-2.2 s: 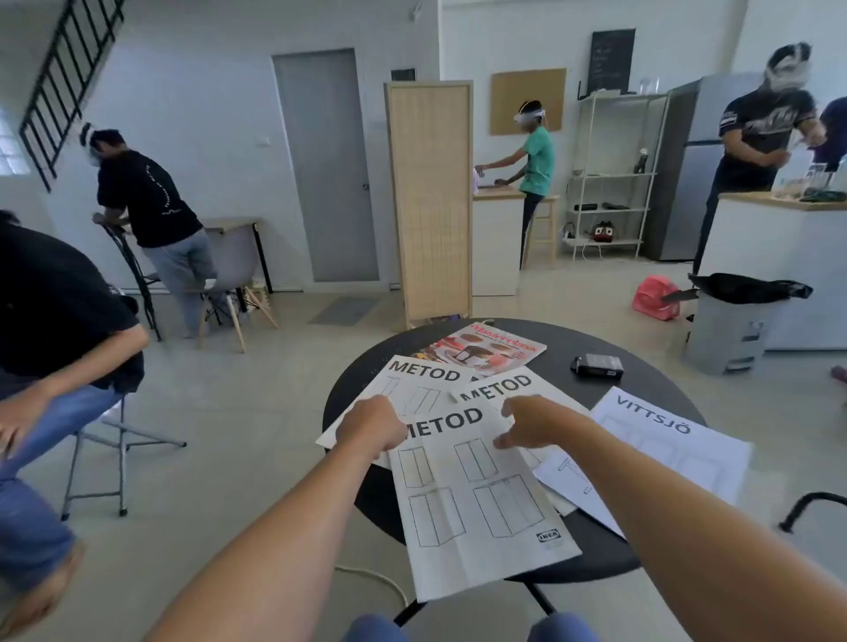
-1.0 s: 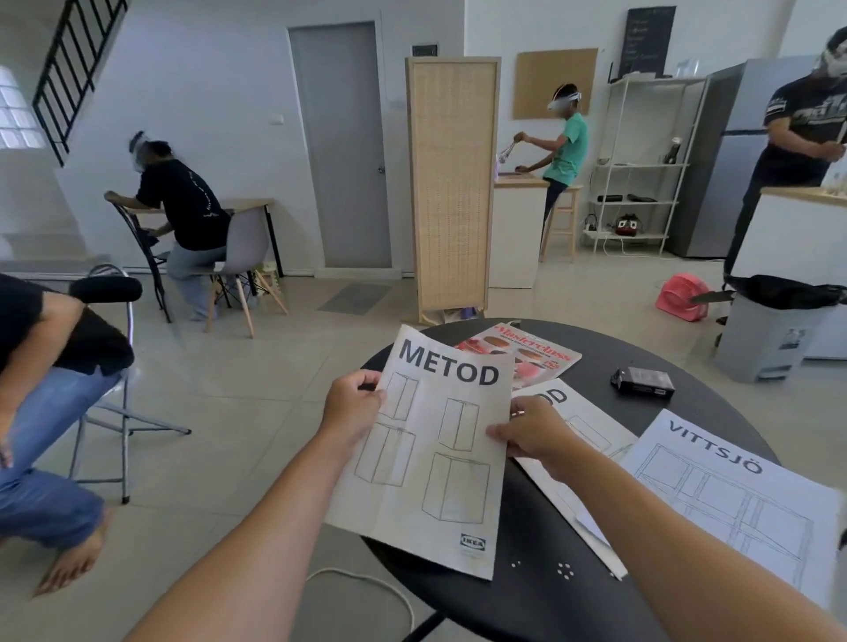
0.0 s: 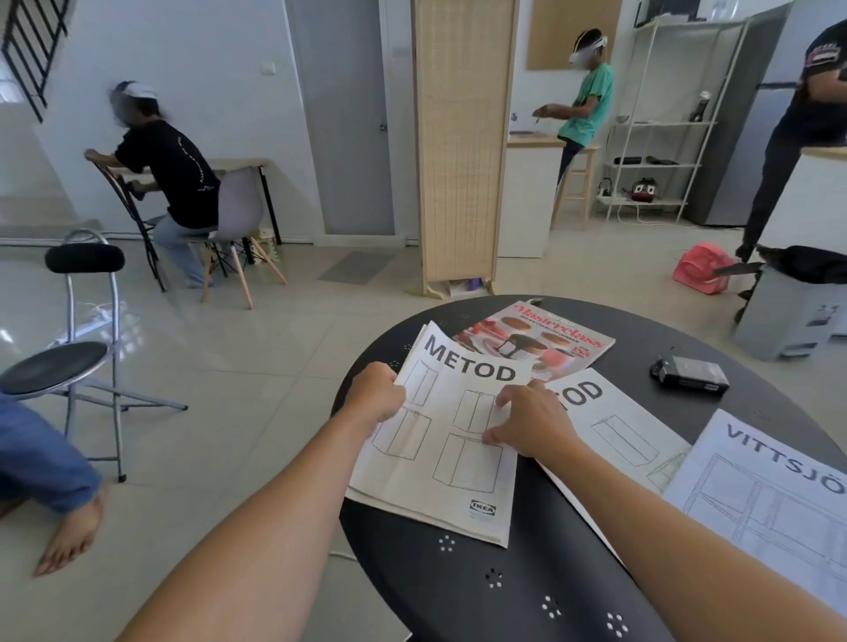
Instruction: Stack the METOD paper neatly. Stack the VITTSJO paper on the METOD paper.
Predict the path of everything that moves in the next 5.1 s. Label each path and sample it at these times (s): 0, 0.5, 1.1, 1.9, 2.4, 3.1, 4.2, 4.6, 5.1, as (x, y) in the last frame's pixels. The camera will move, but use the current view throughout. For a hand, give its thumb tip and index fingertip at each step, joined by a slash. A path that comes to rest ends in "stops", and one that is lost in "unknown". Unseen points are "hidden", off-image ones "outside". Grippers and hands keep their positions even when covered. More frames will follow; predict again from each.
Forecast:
white METOD paper manual: (442, 434) (408, 416) (404, 456) (403, 463) (379, 460) stops
white METOD paper manual: (431, 442) (398, 439) (393, 481) hidden hidden hidden hidden hidden hidden
white VITTSJO paper manual: (757, 523) (757, 523) (757, 523) (757, 523) (757, 523) (728, 520) (690, 462) (645, 449) (617, 469)
left hand: (388, 394)/(392, 389) (345, 394)/(349, 392) (321, 450)/(321, 435) (369, 416)/(364, 392) (513, 478)/(516, 477) (594, 481)/(579, 462) (652, 446)/(665, 456) (594, 464)/(604, 463) (567, 485)/(567, 506)
right hand: (480, 436)/(499, 400) (471, 411)/(475, 410) (469, 447)/(468, 433) (508, 426)/(515, 404) (624, 475)/(637, 448) (649, 466)/(658, 439) (765, 470)/(799, 480) (745, 443)/(758, 424) (679, 426)/(679, 401)

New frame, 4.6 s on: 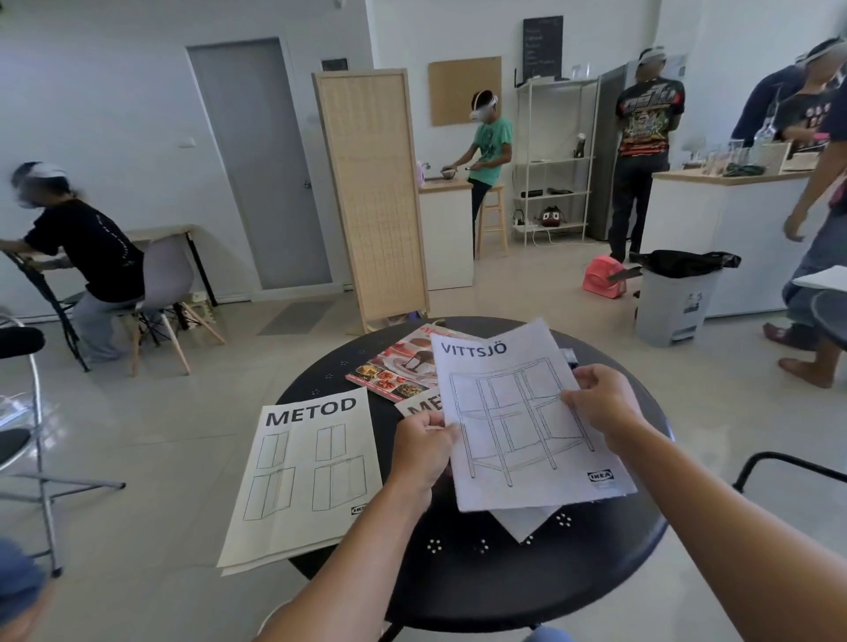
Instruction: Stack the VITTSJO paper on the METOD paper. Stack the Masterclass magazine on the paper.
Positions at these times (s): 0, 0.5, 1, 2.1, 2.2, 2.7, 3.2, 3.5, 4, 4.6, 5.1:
white VITTSJO paper manual: (516, 421) (502, 440) (504, 451) (472, 438) (444, 433) (319, 456) (312, 470) (310, 471) (315, 471) (294, 491) (294, 491)
red Masterclass magazine: (413, 364) (413, 364) (413, 364) (413, 364) (413, 364) (413, 364) (413, 364) (413, 364) (419, 361) (438, 363) (448, 363)
left hand: (454, 429)/(460, 427) (443, 452)/(445, 469) (443, 436)/(455, 428) (402, 415)/(409, 421) (373, 412)/(386, 414) (240, 444)/(250, 435) (242, 470)/(237, 465) (245, 466)/(244, 465) (303, 410)/(299, 396) (376, 398)/(373, 383) (402, 396)/(396, 389)
right hand: (562, 396)/(566, 380) (527, 395)/(528, 377) (519, 418)/(529, 394) (508, 404)/(505, 398) (487, 403)/(479, 396) (381, 427)/(374, 420) (360, 439)/(372, 428) (356, 423)/(371, 410) (392, 408)/(403, 391) (491, 399)/(476, 398) (499, 392)/(503, 391)

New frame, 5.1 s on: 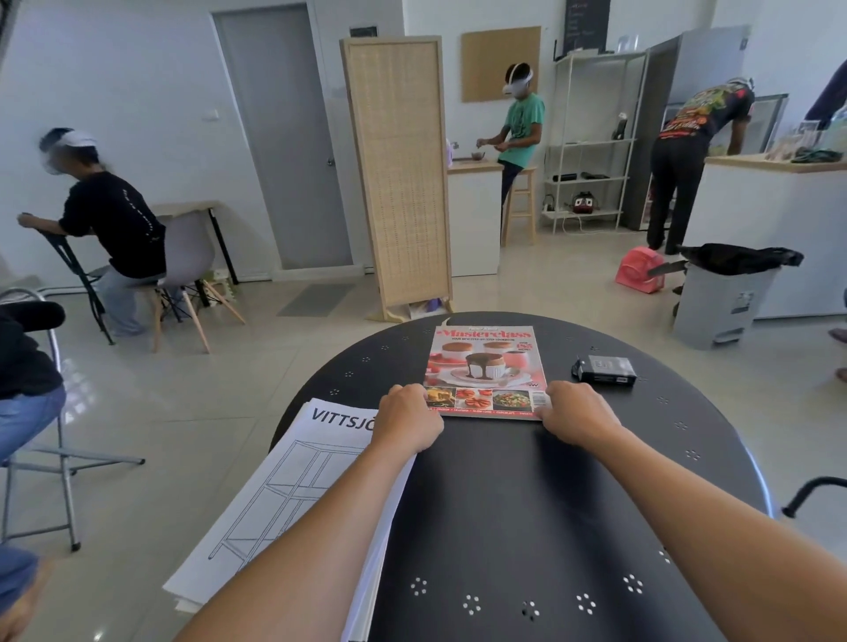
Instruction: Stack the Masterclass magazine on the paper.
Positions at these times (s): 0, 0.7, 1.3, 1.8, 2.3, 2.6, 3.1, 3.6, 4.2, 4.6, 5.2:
red Masterclass magazine: (484, 369) (487, 365) (478, 351) (412, 387) (335, 462) (315, 498) (316, 501) (304, 502) (357, 403) (437, 357) (463, 398)
left hand: (433, 409)/(425, 398) (441, 379)/(435, 381) (415, 359)/(425, 360) (347, 375)/(348, 384) (264, 452)/(262, 456) (250, 487)/(242, 495) (257, 462)/(250, 490) (263, 478)/(269, 467) (293, 387)/(290, 364) (374, 363)/(363, 331) (404, 393)/(395, 354)
right hand: (546, 409)/(551, 407) (517, 399)/(536, 384) (524, 359)/(547, 359) (460, 391)/(458, 384) (378, 469)/(387, 450) (368, 501)/(377, 481) (384, 489)/(405, 451) (376, 495)/(384, 452) (418, 352)/(412, 345) (497, 308)/(503, 283) (517, 342)/(529, 301)

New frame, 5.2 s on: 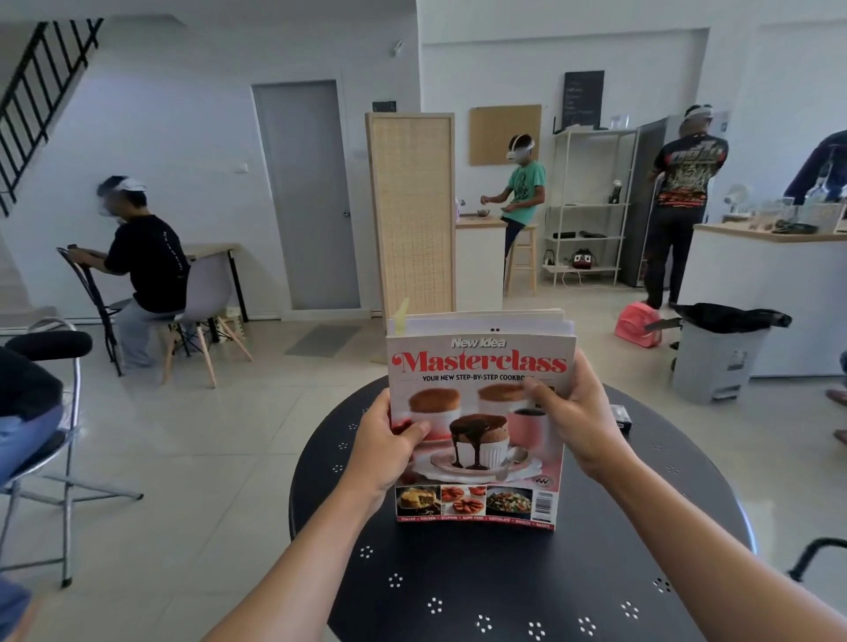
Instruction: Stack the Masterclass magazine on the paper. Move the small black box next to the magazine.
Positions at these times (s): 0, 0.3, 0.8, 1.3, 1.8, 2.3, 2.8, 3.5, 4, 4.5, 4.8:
red Masterclass magazine: (479, 430) (477, 432) (477, 430) (474, 413) (471, 411) (434, 431) (419, 431) (420, 435) stops
small black box: (618, 420) (618, 420) (618, 420) (618, 420) (618, 420) (618, 420) (618, 420) (618, 420) (618, 420) (597, 417) (596, 419)
left hand: (427, 425)/(421, 390) (429, 382)/(396, 306) (413, 397)/(395, 360) (416, 401)/(415, 375) (408, 422)/(413, 404) (381, 434)/(382, 435) (373, 437)/(372, 434) (372, 436)/(372, 419) (385, 436)/(378, 418) (453, 428)/(446, 416) (456, 428)/(449, 416)
right hand: (525, 383)/(536, 349) (518, 361)/(543, 301) (523, 392)/(540, 347) (518, 382)/(519, 362) (530, 419)/(527, 404) (486, 421)/(484, 424) (465, 425)/(464, 427) (459, 426)/(456, 410) (497, 422)/(505, 398) (599, 428)/(599, 392) (611, 431)/(599, 398)

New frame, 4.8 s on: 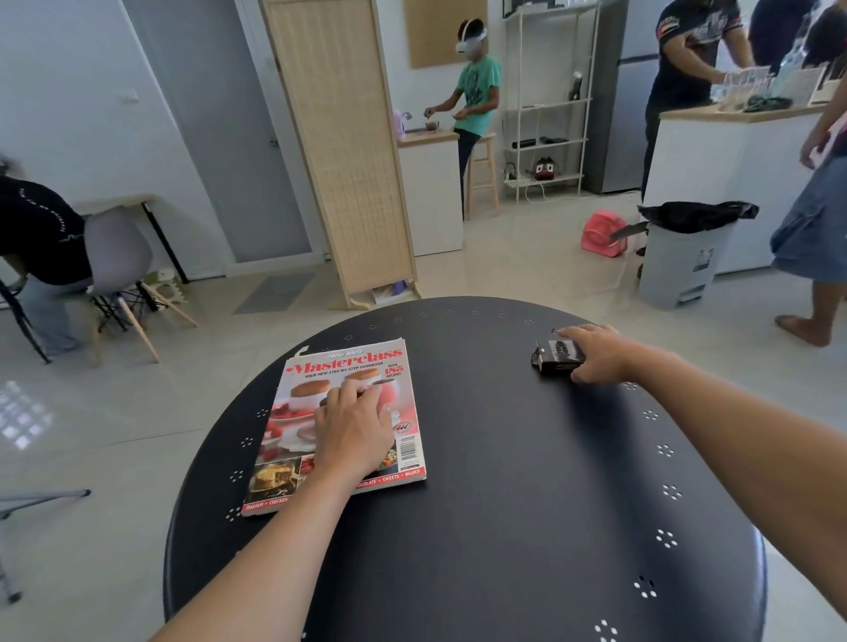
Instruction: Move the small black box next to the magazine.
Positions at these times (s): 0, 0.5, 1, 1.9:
small black box: (560, 357) (535, 368) (515, 374) (452, 403)
right hand: (577, 377)/(562, 335) (520, 390)/(528, 347) (517, 403)/(503, 345) (445, 432)/(437, 377)

